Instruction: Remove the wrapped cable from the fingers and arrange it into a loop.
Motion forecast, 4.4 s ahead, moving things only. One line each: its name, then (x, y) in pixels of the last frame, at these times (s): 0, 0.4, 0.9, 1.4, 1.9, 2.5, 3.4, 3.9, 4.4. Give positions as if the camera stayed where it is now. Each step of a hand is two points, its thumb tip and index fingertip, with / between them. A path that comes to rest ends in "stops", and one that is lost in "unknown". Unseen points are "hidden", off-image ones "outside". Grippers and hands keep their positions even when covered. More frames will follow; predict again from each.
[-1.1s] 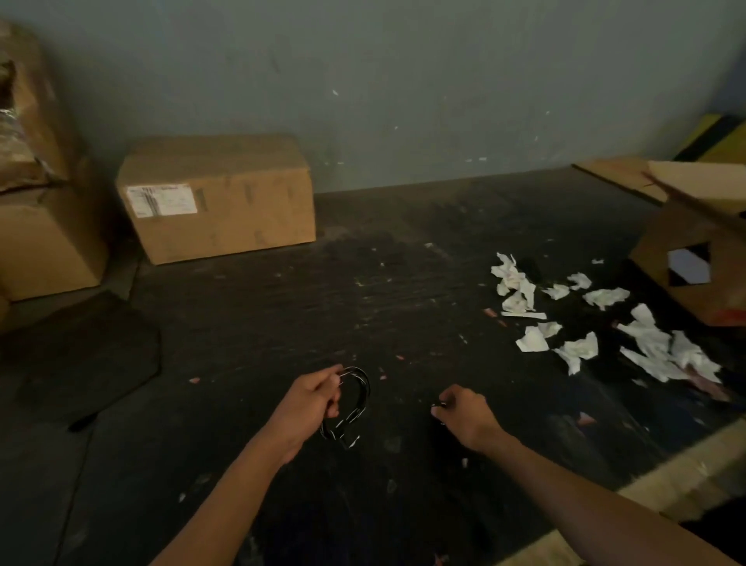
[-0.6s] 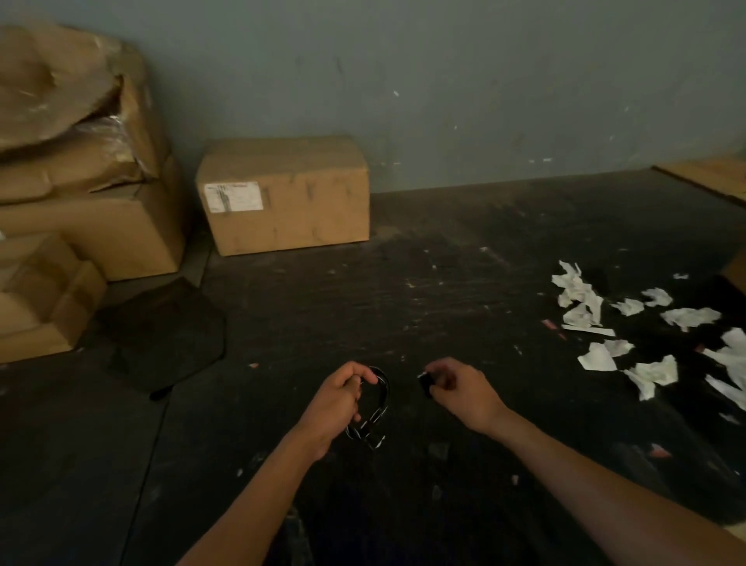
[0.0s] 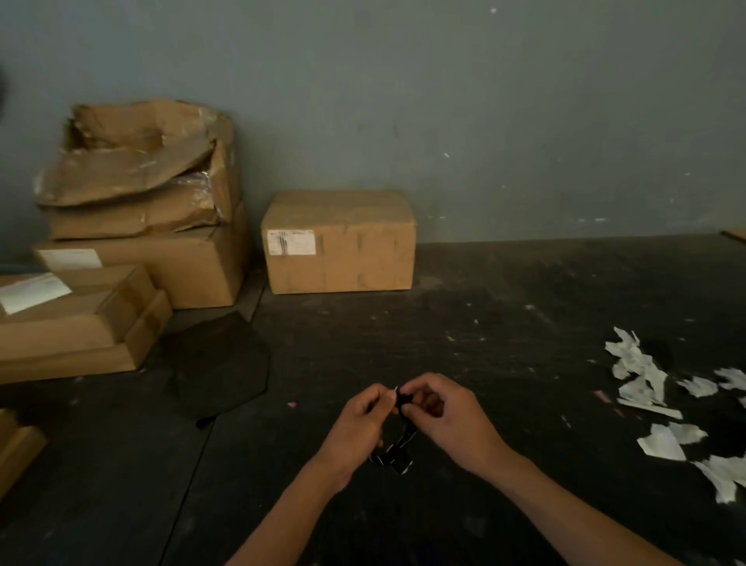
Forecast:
coiled black cable: (395, 432) (384, 418) (383, 410) (393, 409) (391, 411) (390, 418) (400, 454) (407, 413) (392, 431)
left hand: (393, 391)/(406, 409) (369, 380)/(383, 397) (374, 381)/(384, 398) (382, 389)/(391, 377) (385, 396)/(393, 376) (386, 396)/(391, 374) (403, 428)/(392, 407) (383, 433)/(378, 415) (366, 426)/(366, 410)
right hand: (405, 406)/(399, 393) (408, 404)/(404, 402) (394, 408)/(390, 405) (395, 413)/(394, 420) (400, 407)/(383, 399) (404, 412)/(394, 396) (413, 416)/(403, 419) (437, 393)/(430, 387) (424, 431)/(413, 421)

